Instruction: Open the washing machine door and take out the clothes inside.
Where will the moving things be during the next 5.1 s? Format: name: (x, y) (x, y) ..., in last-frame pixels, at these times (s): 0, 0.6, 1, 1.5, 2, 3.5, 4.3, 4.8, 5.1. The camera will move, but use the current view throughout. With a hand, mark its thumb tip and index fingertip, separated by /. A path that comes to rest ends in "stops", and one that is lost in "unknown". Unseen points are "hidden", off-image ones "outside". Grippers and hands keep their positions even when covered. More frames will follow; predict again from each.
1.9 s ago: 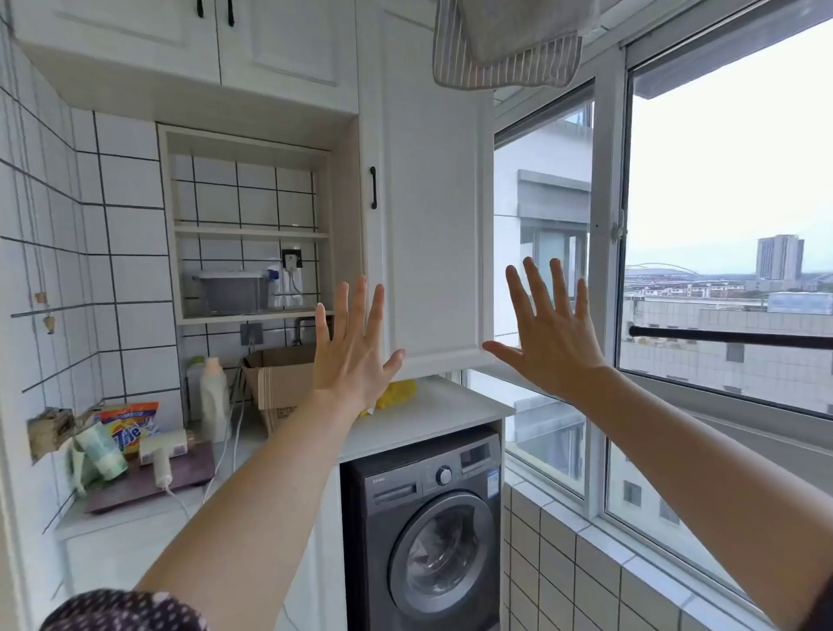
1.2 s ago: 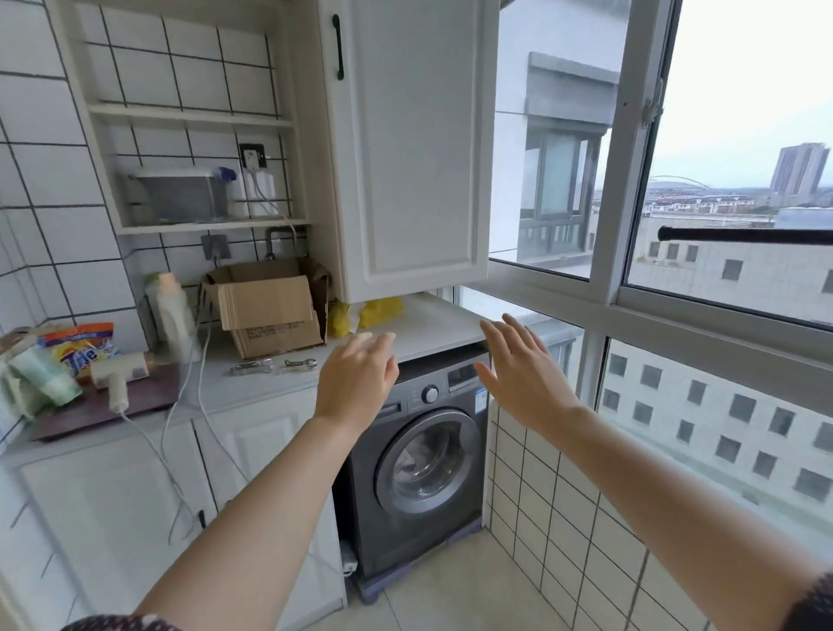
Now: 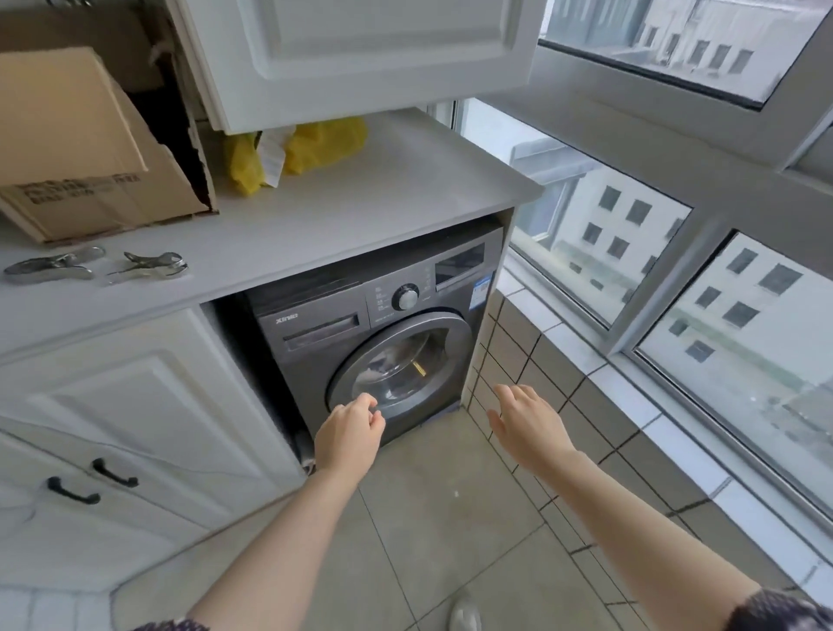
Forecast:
round washing machine door: (401, 368) (401, 368) (401, 368) (392, 376) (394, 385) (389, 475) (329, 475) (317, 488) (297, 510)
left hand: (373, 407)/(373, 401) (423, 353)/(427, 355) (420, 327)/(417, 334) (414, 328)/(416, 334) (419, 341)/(422, 343) (390, 477)/(374, 471) (297, 521)/(277, 509) (282, 507)/(262, 482) (327, 457)/(318, 434)
right hand: (494, 405)/(499, 398) (485, 339)/(490, 336) (463, 315)/(464, 309) (450, 324)/(441, 307) (462, 336)/(454, 327) (409, 469)/(402, 431) (334, 523)/(341, 470) (354, 502)/(347, 475) (406, 450)/(399, 432)

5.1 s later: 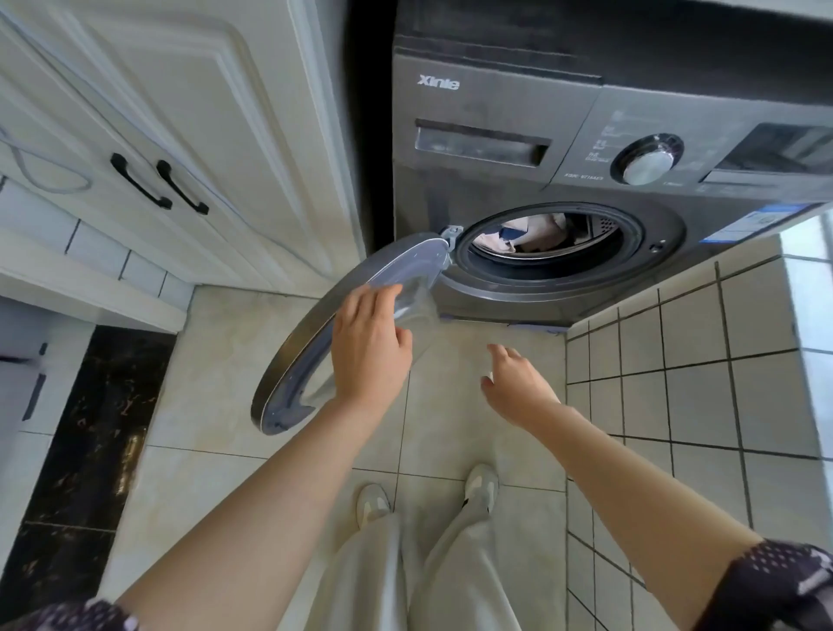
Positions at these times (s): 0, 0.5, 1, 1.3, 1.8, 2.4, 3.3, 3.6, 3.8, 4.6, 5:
round washing machine door: (345, 332) (314, 338) stops
pale pink cloth with navy trim: (523, 234) (523, 234) (523, 234) (523, 234) (523, 217) (534, 250) (529, 287) (526, 297) (535, 305) (529, 312) (502, 306)
left hand: (386, 328)/(392, 290) (491, 330)/(494, 306) (485, 279)/(483, 270) (497, 238)/(500, 214) (483, 234)/(478, 241) (496, 293)/(508, 248) (495, 344)/(506, 349) (495, 377)/(503, 370) (522, 381)/(516, 363) (525, 338)/(479, 296) (491, 364)/(500, 327)
right hand: (487, 375)/(491, 346) (556, 323)/(557, 300) (522, 271)/(526, 250) (503, 241)/(518, 215) (511, 237)/(503, 230) (539, 284)/(534, 281) (554, 310)/(558, 323) (509, 324)/(529, 322) (535, 335)/(542, 311) (525, 382)/(522, 372) (531, 316)/(494, 282)

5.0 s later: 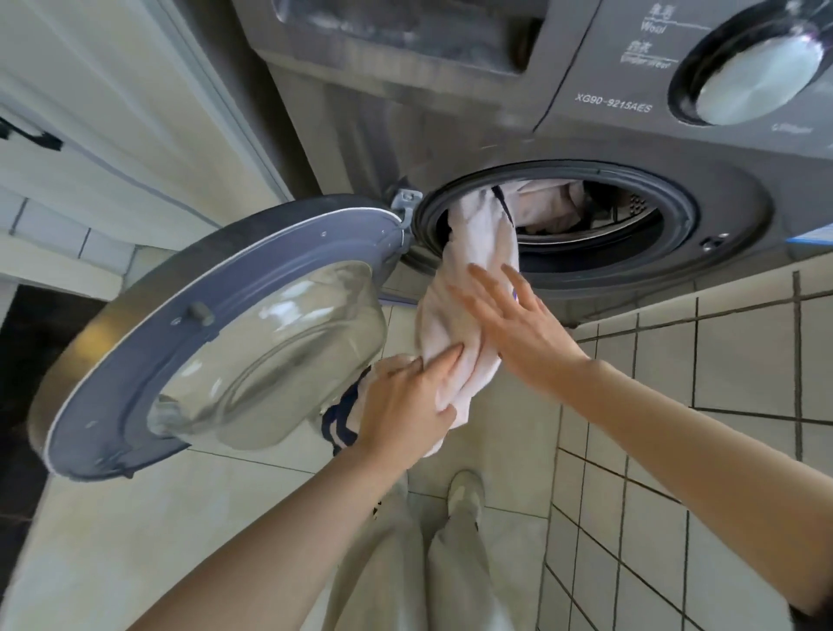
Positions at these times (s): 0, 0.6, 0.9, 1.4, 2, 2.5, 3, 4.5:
pale pink cloth with navy trim: (456, 325) (449, 334) (450, 355) (469, 374) (434, 413) (416, 420) (387, 427) (365, 413)
left hand: (441, 403)/(460, 348) (401, 417)/(392, 346) (437, 435)/(417, 341) (470, 436)/(453, 394) (416, 490)/(399, 467) (362, 495)/(349, 484) (343, 507)/(324, 464) (337, 479)/(308, 447)
right hand: (511, 333)/(458, 280) (515, 306)/(491, 282) (518, 354)/(496, 326) (496, 429)/(476, 389) (503, 346)/(430, 328) (508, 359)/(479, 346) (507, 311)/(462, 287) (465, 378)/(401, 304)

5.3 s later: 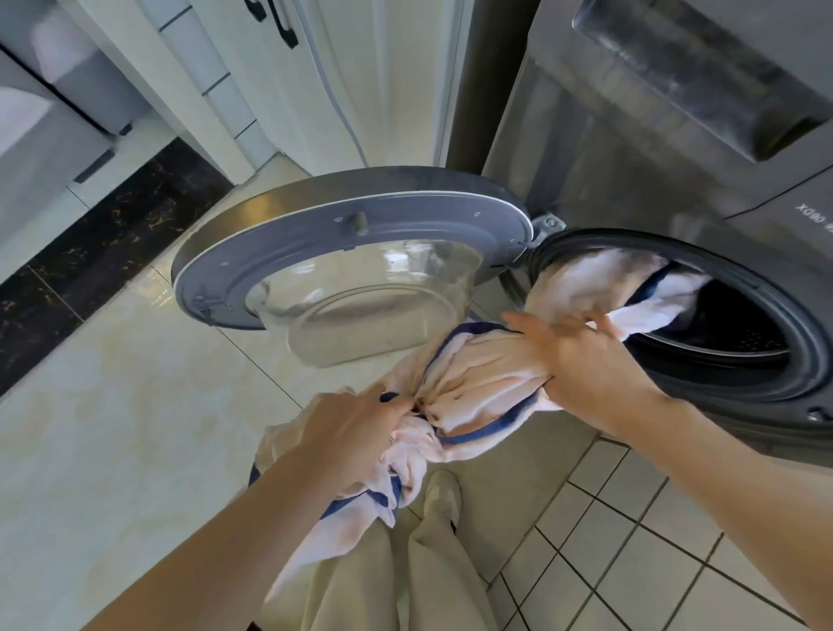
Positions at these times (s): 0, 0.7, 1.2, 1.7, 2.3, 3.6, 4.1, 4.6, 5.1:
pale pink cloth with navy trim: (462, 390) (460, 391) (480, 391) (468, 396) (480, 395) (472, 399) (456, 405) (469, 403) (442, 359)
left hand: (394, 477)/(405, 410) (420, 462)/(458, 346) (411, 495)/(440, 433) (400, 520)/(428, 432) (377, 470)/(374, 408) (388, 511)/(407, 427) (360, 465)/(376, 424) (321, 458)/(328, 427) (224, 350)/(185, 346)
right hand: (560, 365)/(509, 313) (498, 388)/(473, 351) (502, 414)/(477, 361) (551, 358)/(528, 301) (540, 367)/(549, 335) (556, 409)/(543, 297) (599, 402)/(548, 348) (629, 411)/(630, 362) (722, 410)/(810, 268)

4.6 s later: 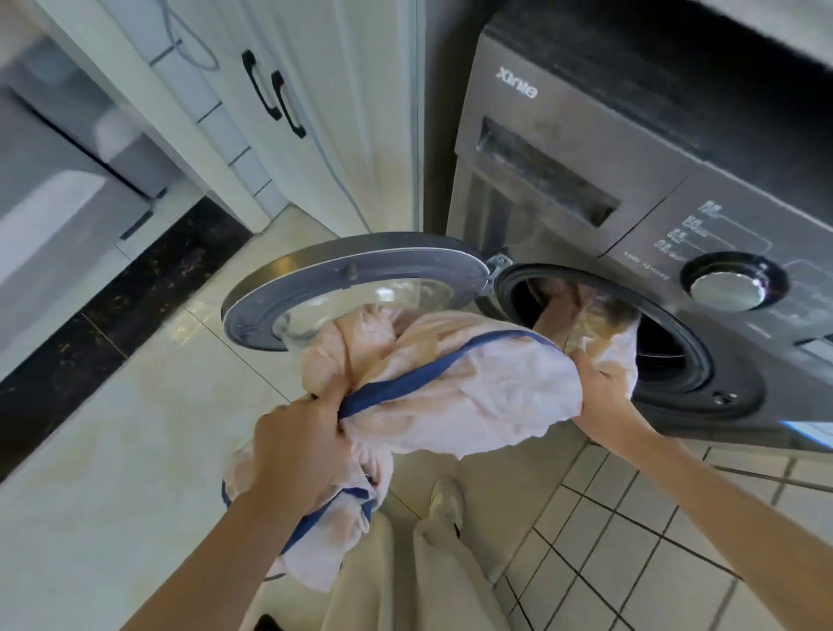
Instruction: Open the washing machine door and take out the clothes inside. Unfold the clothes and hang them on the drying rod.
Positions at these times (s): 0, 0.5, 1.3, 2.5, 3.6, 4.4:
pale pink cloth with navy trim: (436, 397) (392, 356) (254, 307) outside hidden hidden
left hand: (331, 436)/(334, 414) (272, 358)/(251, 356) (142, 294)/(115, 276) outside unknown
right hand: (561, 399)/(562, 363) (535, 373)/(590, 295) (445, 444)/(558, 326) unknown

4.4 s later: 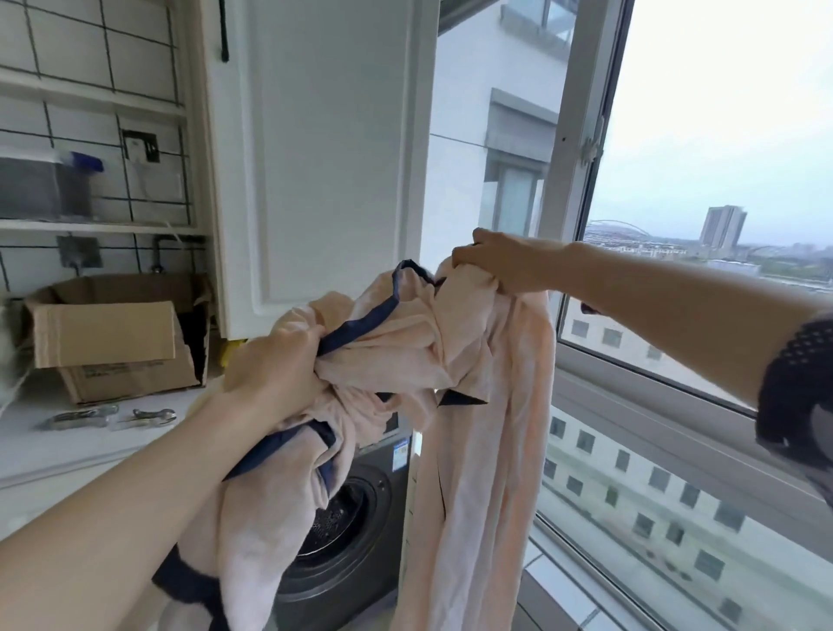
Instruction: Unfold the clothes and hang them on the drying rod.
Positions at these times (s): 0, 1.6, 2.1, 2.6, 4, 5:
pale pink cloth with navy trim: (391, 384) (772, 448) outside outside outside outside
left hand: (333, 352)/(319, 330) (761, 422)/(709, 348) outside/(748, 608) outside/(800, 571) outside/(786, 488) outside/(749, 339)
right hand: (495, 270)/(460, 267) outside outside outside outside outside

